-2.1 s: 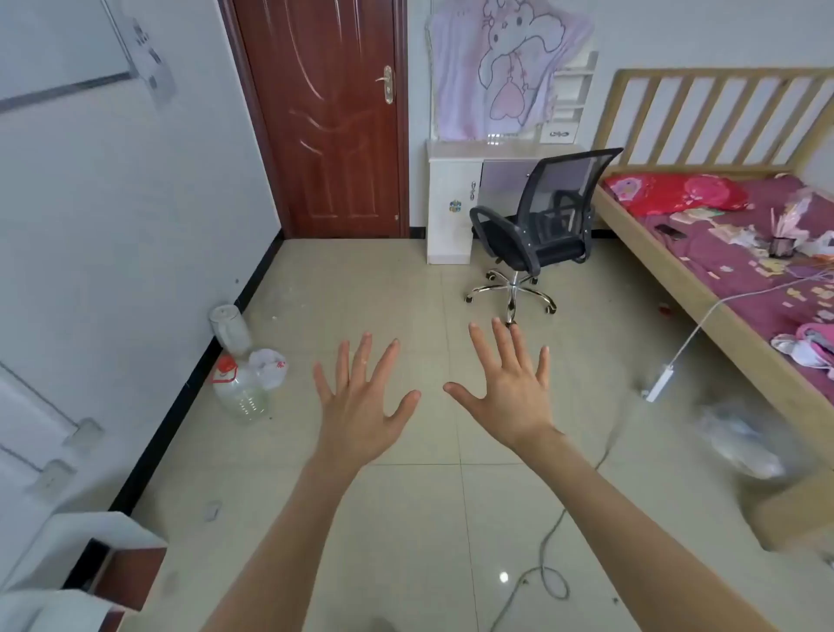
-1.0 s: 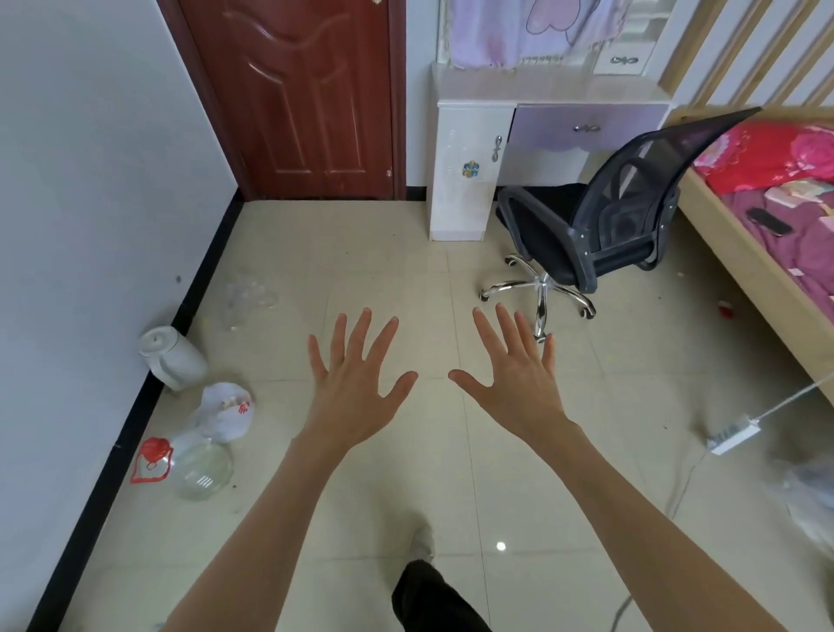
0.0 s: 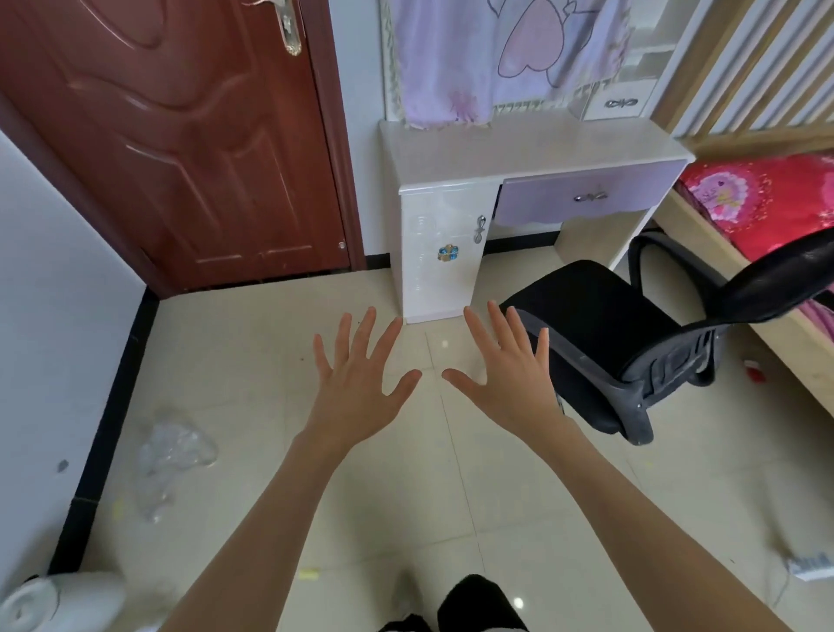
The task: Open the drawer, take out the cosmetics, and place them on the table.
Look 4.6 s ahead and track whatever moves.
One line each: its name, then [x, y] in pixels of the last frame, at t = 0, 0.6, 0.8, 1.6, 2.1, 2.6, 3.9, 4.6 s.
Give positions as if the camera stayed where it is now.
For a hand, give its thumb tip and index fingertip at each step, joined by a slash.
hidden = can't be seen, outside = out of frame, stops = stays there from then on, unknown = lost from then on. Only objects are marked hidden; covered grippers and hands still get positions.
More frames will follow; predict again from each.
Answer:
lilac-fronted desk drawer: [589, 195] [589, 195] [589, 195] [589, 195] [589, 195] [603, 183] [595, 219] [593, 233]
left hand: [416, 371]/[395, 311] [471, 201]/[459, 174] [483, 176]/[472, 156] [515, 137]/[520, 137] [552, 166]/[558, 161] [552, 170]/[556, 168] [555, 165]/[559, 163] [541, 199]/[551, 196]
right hand: [444, 363]/[469, 300] [488, 203]/[509, 169] [500, 179]/[518, 149] [536, 151]/[558, 142] [580, 181]/[587, 193] [598, 178]/[590, 183] [615, 203]/[603, 207] [603, 195]/[605, 195]

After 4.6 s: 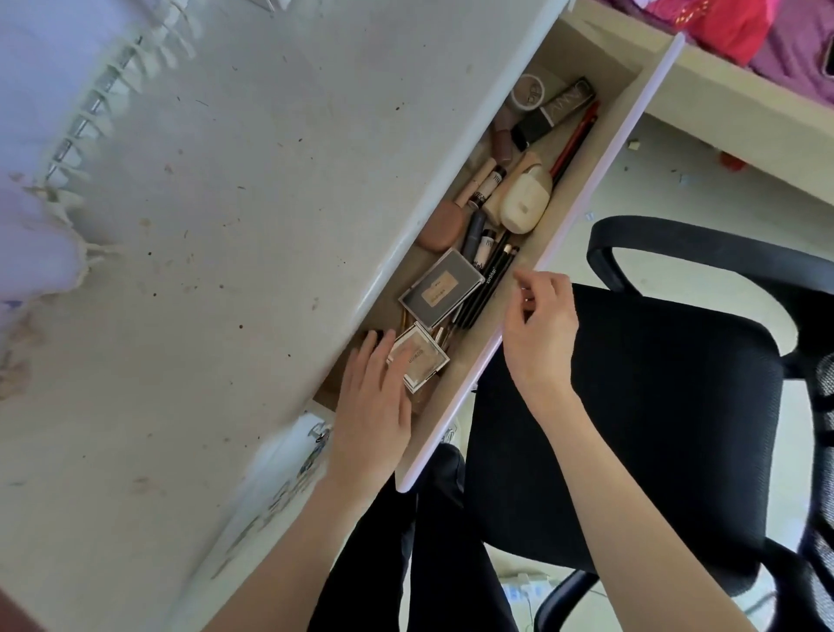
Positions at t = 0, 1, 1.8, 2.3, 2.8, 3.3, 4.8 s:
square silver compact: [418, 357] [419, 356] [85, 449] outside outside stops
dark rectangular makeup palette: [440, 288] [439, 296] [90, 348] [29, 383] [29, 385] stops
foundation bottle with black cap: [374, 365] [374, 365] [374, 365] [374, 365] [374, 365] [374, 365] [396, 363]
pair of yellow makeup brushes: hidden hidden hidden hidden hidden [325, 403] [421, 346]
left hand: [397, 388]/[407, 349] [412, 373]/[406, 350] [24, 444]/[13, 441] outside [13, 456]/outside [297, 427]/[292, 399] [389, 371]/[388, 366]
right hand: [517, 285]/[515, 266] [448, 273]/[456, 263] [118, 304]/[112, 316] [34, 366]/[50, 327] [73, 379]/[33, 333] [305, 361]/[308, 348] [428, 337]/[429, 333]

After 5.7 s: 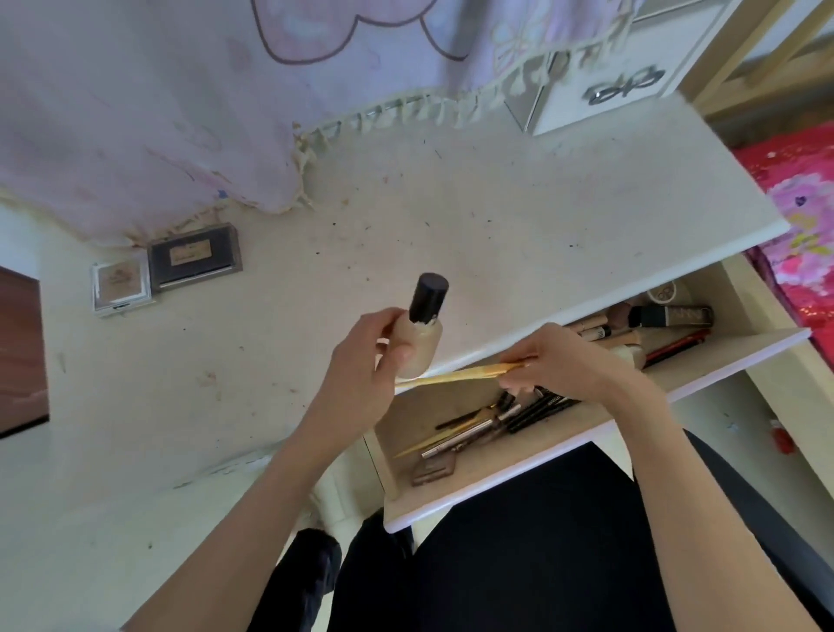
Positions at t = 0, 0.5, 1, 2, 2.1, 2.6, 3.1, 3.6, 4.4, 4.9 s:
foundation bottle with black cap: [418, 331] [344, 213] [356, 163] stops
pair of yellow makeup brushes: [469, 374] [459, 192] [488, 157] [555, 165] [544, 162] [546, 158] [531, 153] stops
bunch of yellow and silver brushes: [450, 437] [450, 437] [450, 437] [450, 437] [450, 437] [450, 437] [450, 437] [450, 437] [450, 437] [471, 424]
bunch of black brush, pencil and concealer: hidden [508, 394] [508, 394] [508, 394] [508, 394] [508, 394] [508, 394] [508, 394] [501, 405] [502, 411]
left hand: [401, 338]/[410, 309] [337, 228]/[337, 204] [348, 185]/[346, 159] [381, 250]/[370, 231] [382, 249]/[369, 229] [381, 247]/[368, 225] [383, 248]/[366, 228] [391, 322]/[383, 295] [457, 432]/[454, 414] [454, 430]/[449, 419]
right hand: [500, 378]/[493, 387] [478, 215]/[482, 230] [507, 173]/[512, 175] [551, 177]/[576, 166] [542, 164]/[563, 155] [527, 178]/[523, 184] [511, 165]/[532, 146] [506, 314]/[507, 287] [512, 393]/[502, 374] [512, 402]/[511, 399]

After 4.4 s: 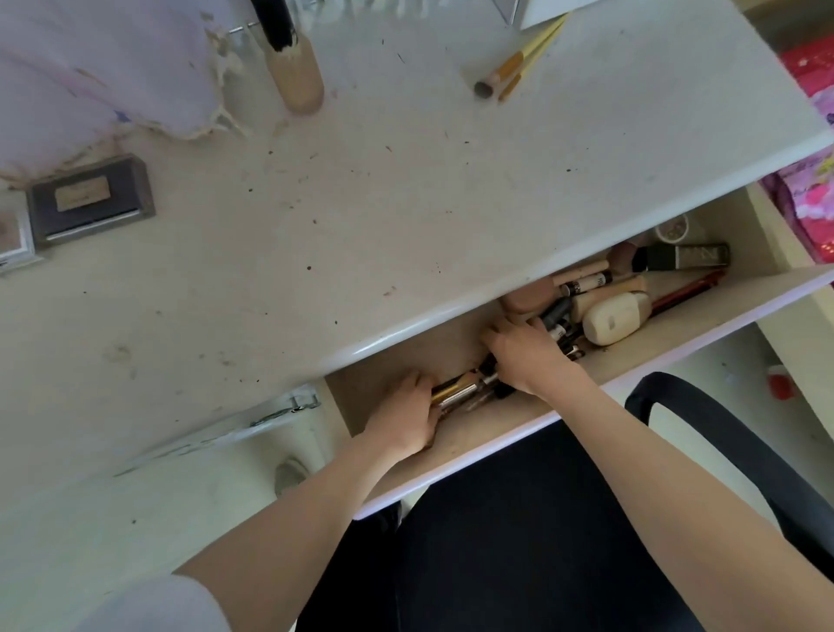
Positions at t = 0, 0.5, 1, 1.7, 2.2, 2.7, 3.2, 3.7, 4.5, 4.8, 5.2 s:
bunch of yellow and silver brushes: [453, 390] [454, 392] [440, 389] [419, 315] [372, 218] [387, 184] [419, 70] [482, 41] [474, 65] stops
bunch of black brush, pencil and concealer: [487, 369] [489, 376] [480, 389] [482, 366] [540, 221] [549, 118] [529, 71] [532, 84] [523, 76] stops
left hand: [438, 401]/[435, 381] [434, 399]/[430, 387] [429, 403]/[421, 396] [415, 342]/[415, 339] [384, 240]/[386, 256] [399, 196]/[405, 203] [408, 100]/[410, 109] [481, 48]/[474, 40] [481, 106]/[470, 64] [484, 258]/[502, 230] [438, 426]/[444, 421]
right hand: [500, 355]/[488, 334] [500, 366]/[499, 362] [488, 391]/[495, 385] [483, 379]/[485, 379] [523, 203]/[517, 211] [540, 102]/[538, 113] [556, 56]/[553, 83] [562, 64]/[583, 73] [540, 138]/[561, 103] [553, 270]/[550, 255] [557, 357]/[534, 349]

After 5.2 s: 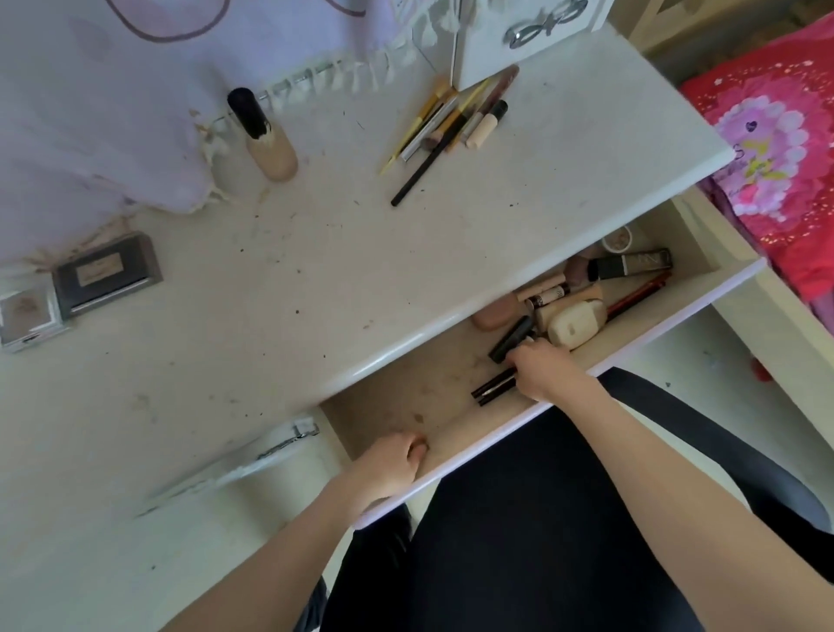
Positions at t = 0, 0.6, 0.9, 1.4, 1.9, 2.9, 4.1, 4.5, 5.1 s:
small pink blush compact: [414, 446] [410, 441] [404, 436] [403, 436] [404, 432] [290, 266] [181, 282] [192, 289] [192, 289]
black pencils and gold tube bunch: [499, 384] [485, 388] [481, 400] [471, 400] [467, 364] [488, 158] [495, 144] stops
left hand: [424, 438]/[431, 434] [425, 442]/[426, 437] [410, 431]/[422, 428] [402, 435]/[421, 430] [406, 414]/[406, 408] [272, 254]/[263, 245] [227, 310]/[204, 277] [371, 365]/[389, 344] [478, 361]/[505, 312]
right hand: [524, 366]/[505, 360] [501, 373]/[496, 366] [501, 381]/[501, 380] [487, 404]/[495, 402] [450, 376]/[464, 384] [493, 146]/[494, 146] [477, 167]/[497, 155] [489, 278]/[496, 255] [567, 330]/[596, 298]

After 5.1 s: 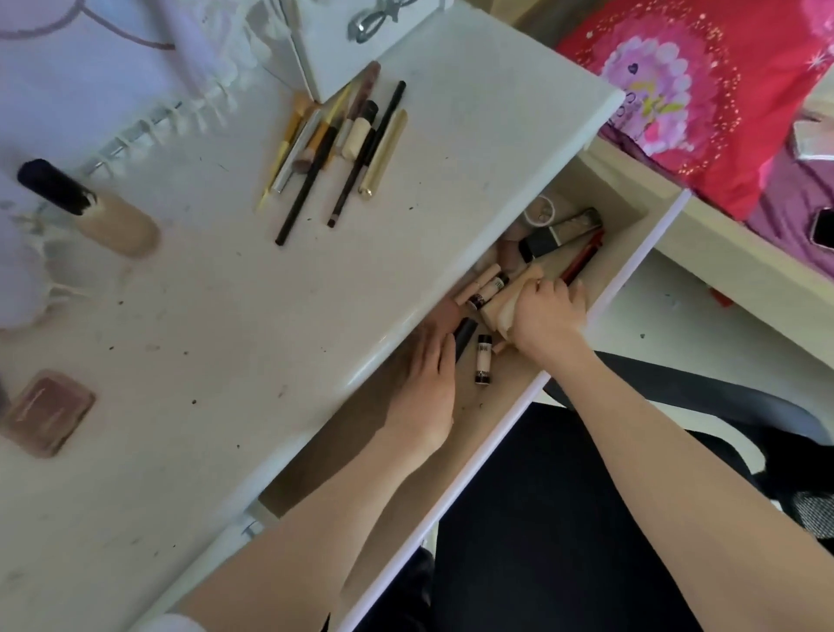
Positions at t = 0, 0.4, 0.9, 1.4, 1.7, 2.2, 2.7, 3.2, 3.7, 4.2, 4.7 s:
round pink compact case: [440, 321] [434, 337] [418, 360] [377, 398] [138, 330] [66, 224] [79, 219] [63, 236] stops
cream bottle with silver cap: [513, 317] [504, 326] [501, 328] [423, 270] [225, 214] [138, 144] [116, 143] stops
black lipstick and small concealer tube: [473, 349] [473, 349] [473, 349] [473, 349] [473, 349] [473, 349] [473, 349] [473, 349] [473, 349] [483, 356] [491, 371]
beige cosmetic squeeze tube: [508, 295] [508, 295] [508, 295] [508, 295] [508, 295] [508, 295] [508, 295] [508, 295] [508, 295] [507, 310] [516, 315]
left hand: [433, 383]/[445, 322] [429, 412]/[447, 354] [423, 440]/[433, 383] [403, 424]/[372, 343] [170, 343]/[103, 296] [87, 251]/[29, 195] [81, 251]/[72, 201] [136, 337]/[129, 298] [448, 422]/[456, 381] [488, 365]/[467, 343] [482, 374]/[473, 367]
right hand: [518, 320]/[537, 278] [510, 332]/[529, 287] [500, 321]/[513, 304] [419, 265]/[421, 251] [207, 200]/[233, 206] [116, 139]/[144, 151] [116, 166]/[132, 138] [232, 250]/[237, 221] [502, 320]/[493, 303] [520, 304]/[511, 278] [522, 298]/[501, 276]

